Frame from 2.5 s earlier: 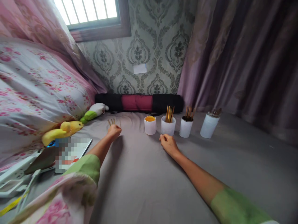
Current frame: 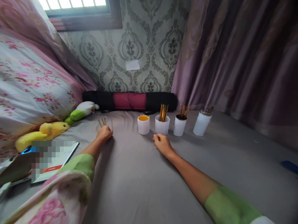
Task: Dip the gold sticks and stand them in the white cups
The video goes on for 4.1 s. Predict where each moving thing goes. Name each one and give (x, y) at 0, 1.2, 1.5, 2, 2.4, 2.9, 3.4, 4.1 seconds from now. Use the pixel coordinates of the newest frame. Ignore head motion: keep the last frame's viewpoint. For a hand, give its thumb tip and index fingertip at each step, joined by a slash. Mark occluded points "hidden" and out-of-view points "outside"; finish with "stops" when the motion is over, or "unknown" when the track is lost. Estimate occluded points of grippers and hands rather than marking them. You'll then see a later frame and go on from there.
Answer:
gold stick-like fork: (112, 125) (113, 125) (114, 125) (115, 125) (117, 125) (120, 126) (128, 125) (130, 126)
left hand: (111, 133)/(111, 133) (114, 131)/(115, 130) (117, 130)/(117, 129) (118, 131)/(120, 129) (120, 132)/(121, 129) (124, 134)/(125, 131) (133, 137)/(133, 133) (134, 141)/(135, 137)

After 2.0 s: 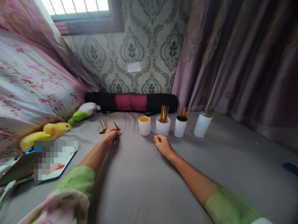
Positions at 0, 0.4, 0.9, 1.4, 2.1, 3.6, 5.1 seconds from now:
gold stick-like fork: (117, 126) (118, 126) (121, 127) (129, 126) (131, 127) (151, 130) (151, 130)
left hand: (120, 132)/(121, 130) (121, 132)/(122, 130) (126, 135)/(126, 132) (134, 138)/(134, 134) (136, 142)/(136, 138) (148, 147)/(153, 144) (152, 148)/(154, 149)
right hand: (155, 136)/(154, 141) (156, 136)/(154, 141) (155, 136)/(154, 142) (156, 135)/(154, 141) (157, 135)/(155, 140) (154, 129)/(149, 135) (152, 131)/(150, 137)

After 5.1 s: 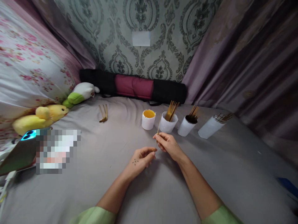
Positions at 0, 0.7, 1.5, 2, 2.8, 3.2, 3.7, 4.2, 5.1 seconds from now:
gold stick-like fork: (157, 134) (158, 133) (160, 134) (162, 136) (165, 140) (166, 140) (167, 140) (172, 135) (192, 112)
left hand: (156, 152)/(157, 151) (153, 151)/(156, 148) (153, 152)/(155, 147) (155, 156)/(157, 150) (156, 159)/(158, 153) (156, 158)/(158, 152) (155, 155)/(156, 153) (151, 151)/(153, 150) (145, 147)/(147, 145)
right hand: (158, 135)/(154, 139) (158, 136)/(153, 138) (159, 136)/(155, 137) (166, 130)/(161, 131) (178, 124)/(172, 126) (182, 123)/(176, 125) (184, 123)/(179, 126) (193, 120)/(188, 122) (216, 98)/(210, 101)

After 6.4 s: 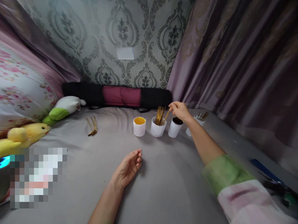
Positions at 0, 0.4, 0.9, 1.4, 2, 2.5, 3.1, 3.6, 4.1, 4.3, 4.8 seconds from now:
gold stick-like fork: (166, 116) (165, 117) (163, 117) (164, 117) (163, 116) (163, 118) (162, 107) (152, 109) (146, 109) (143, 112) (140, 117)
right hand: (171, 105)/(168, 107) (169, 107)/(166, 109) (168, 108)/(165, 110) (168, 108)/(165, 111) (167, 108)/(165, 112) (166, 107)/(165, 112) (168, 92)/(166, 97) (159, 91)/(157, 95) (153, 91)/(151, 95) (147, 97)/(146, 100) (141, 108)/(139, 112)

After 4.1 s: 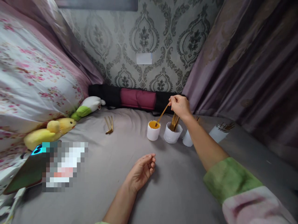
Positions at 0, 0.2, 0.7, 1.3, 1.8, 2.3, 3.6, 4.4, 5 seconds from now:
gold stick-like fork: (162, 114) (159, 117) (155, 121) (155, 123) (155, 120) stops
left hand: (152, 157)/(154, 155) (152, 157)/(154, 155) (152, 156)/(154, 155) (152, 156)/(154, 155) (152, 156)/(154, 155) (152, 156)/(154, 155) (147, 151)/(148, 152) (115, 131)/(115, 132) (113, 130)/(111, 130)
right hand: (171, 97)/(169, 100) (165, 102)/(163, 105) (157, 112)/(155, 116) (158, 114)/(155, 117) (157, 115)/(154, 117) (159, 115)/(156, 116) (150, 142)/(148, 145) stops

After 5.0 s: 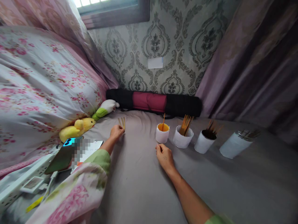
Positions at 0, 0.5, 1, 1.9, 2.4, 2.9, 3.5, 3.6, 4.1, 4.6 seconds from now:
gold stick-like fork: (124, 124) (124, 124) (124, 124) (126, 124) (128, 126) (130, 128) (133, 133) (134, 133) (137, 137) (142, 141)
left hand: (124, 130)/(123, 130) (124, 129)/(124, 130) (127, 131)/(126, 132) (125, 130)/(125, 131) (129, 130)/(128, 131) (134, 131)/(134, 133) (138, 137)/(138, 137) (139, 139)/(139, 137) (144, 145)/(144, 142) (149, 149)/(150, 147)

